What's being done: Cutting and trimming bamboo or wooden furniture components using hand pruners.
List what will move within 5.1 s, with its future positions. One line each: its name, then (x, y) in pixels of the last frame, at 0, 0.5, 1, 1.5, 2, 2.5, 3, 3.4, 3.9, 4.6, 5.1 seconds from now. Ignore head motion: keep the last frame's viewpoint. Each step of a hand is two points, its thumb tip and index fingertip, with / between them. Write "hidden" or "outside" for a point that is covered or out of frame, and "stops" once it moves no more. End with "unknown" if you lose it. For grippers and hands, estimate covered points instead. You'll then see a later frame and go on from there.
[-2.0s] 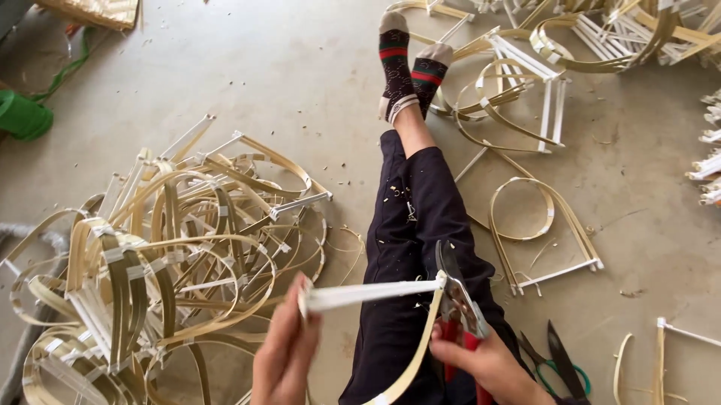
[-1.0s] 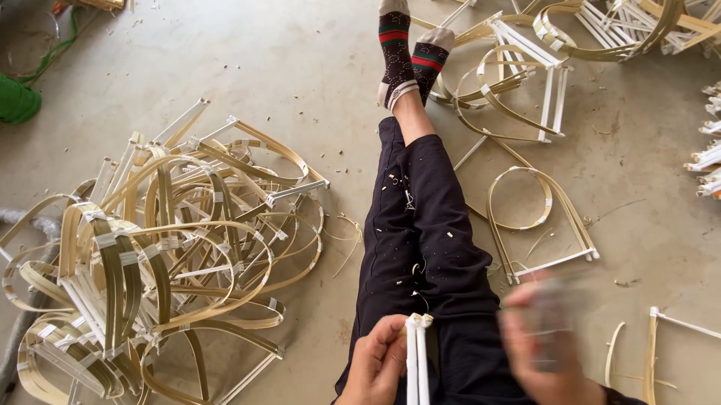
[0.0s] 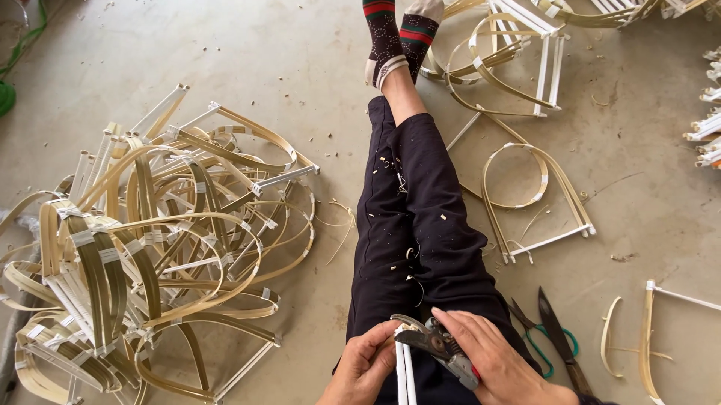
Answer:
red-handled pruning shears: (447, 350) (432, 310) (424, 362) (424, 362) (424, 362) (424, 362) (424, 362) (424, 362) (423, 355) (438, 337) (437, 312)
U-shaped bamboo frame: (404, 367) (382, 365) (277, 351) (325, 326) (327, 313) (336, 312) (245, 353) (148, 398) stops
U-shaped bamboo frame: (533, 205) (533, 205) (533, 205) (533, 205) (533, 205) (517, 214) (484, 187) hidden (196, 395) outside (335, 339)
left hand: (402, 349)/(412, 328) (386, 338)/(396, 318) (313, 287)/(325, 273) (255, 287)/(254, 256) (330, 328)/(299, 269) (336, 323)/(320, 275) unknown
right hand: (460, 365)/(441, 307) (433, 328)/(436, 316) (437, 378)/(426, 320) (477, 279)/(473, 253) (485, 264)/(494, 235) (500, 256)/(503, 246) (530, 255)/(531, 239) (451, 326)/(444, 319) (434, 375)/(426, 319) (466, 330)/(452, 293) (413, 328)/(410, 292)

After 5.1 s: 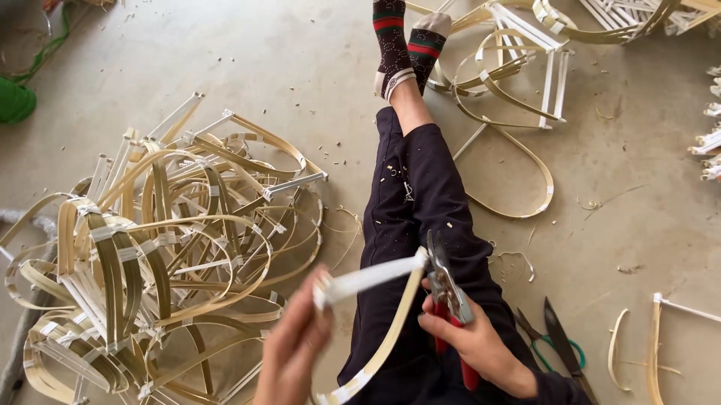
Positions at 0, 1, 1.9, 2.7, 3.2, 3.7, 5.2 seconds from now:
red-handled pruning shears: (448, 309) (502, 303) (437, 364) hidden hidden hidden (465, 301)
U-shaped bamboo frame: (370, 321) (427, 362) (183, 228) hidden hidden hidden hidden
U-shaped bamboo frame: (505, 169) (505, 169) (505, 169) (517, 180) (355, 279) (358, 313) (415, 324)
left hand: (322, 313)/(312, 271) (420, 319)/(433, 306) (102, 304)/(122, 287) (300, 258)/(301, 239) (335, 234)/(337, 210) (367, 293)/(377, 270) (406, 309)/(416, 296)
right hand: (425, 325)/(421, 290) (501, 306)/(509, 263) (468, 315)/(460, 277) (552, 233)/(540, 231) unknown

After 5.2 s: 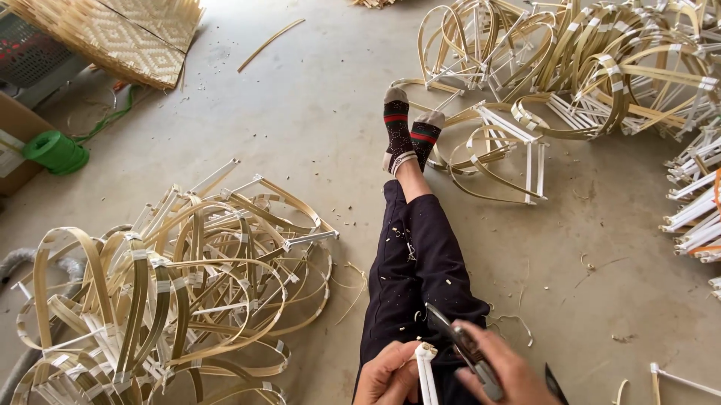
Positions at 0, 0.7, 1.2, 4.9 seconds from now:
red-handled pruning shears: (473, 358) (465, 380) outside hidden
U-shaped bamboo frame: (427, 376) (418, 389) outside hidden
left hand: (418, 363)/(426, 350) (404, 376)/(413, 363) (426, 404)/(440, 391) unknown
right hand: (461, 373)/(460, 322) (473, 395)/(462, 341) outside/(454, 366) (573, 79)/(583, 62)

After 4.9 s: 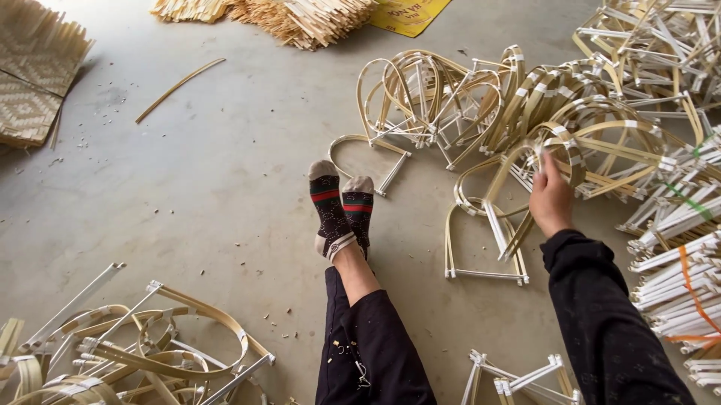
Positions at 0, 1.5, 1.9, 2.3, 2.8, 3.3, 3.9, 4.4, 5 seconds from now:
U-shaped bamboo frame: (516, 202) (551, 367) outside outside outside outside outside outside outside
right hand: (545, 166)/(555, 146) (510, 306)/(488, 257) unknown

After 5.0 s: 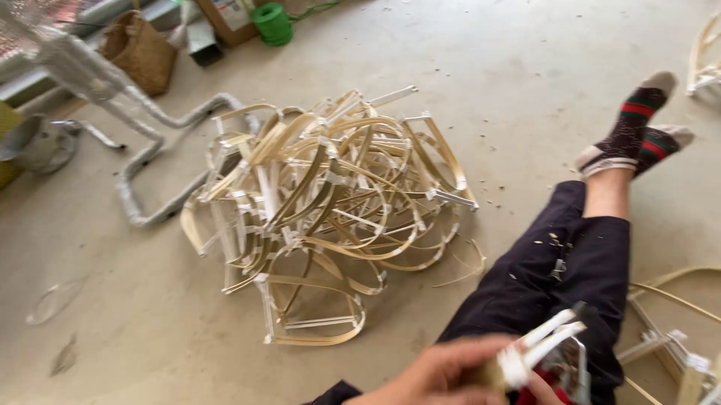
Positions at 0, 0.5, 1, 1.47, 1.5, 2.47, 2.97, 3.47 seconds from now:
red-handled pruning shears: (561, 366) (521, 399) outside outside outside outside stops
U-shaped bamboo frame: (530, 351) (476, 345) (451, 352) outside outside (466, 361) (524, 396) (505, 377)
left hand: (495, 398)/(522, 354) (492, 329)/(488, 288) (501, 333)/(507, 340) (514, 389)/(533, 396) (516, 393)/(534, 401) (455, 330)/(461, 322) (512, 345)/(520, 343) (532, 342)/(543, 338)

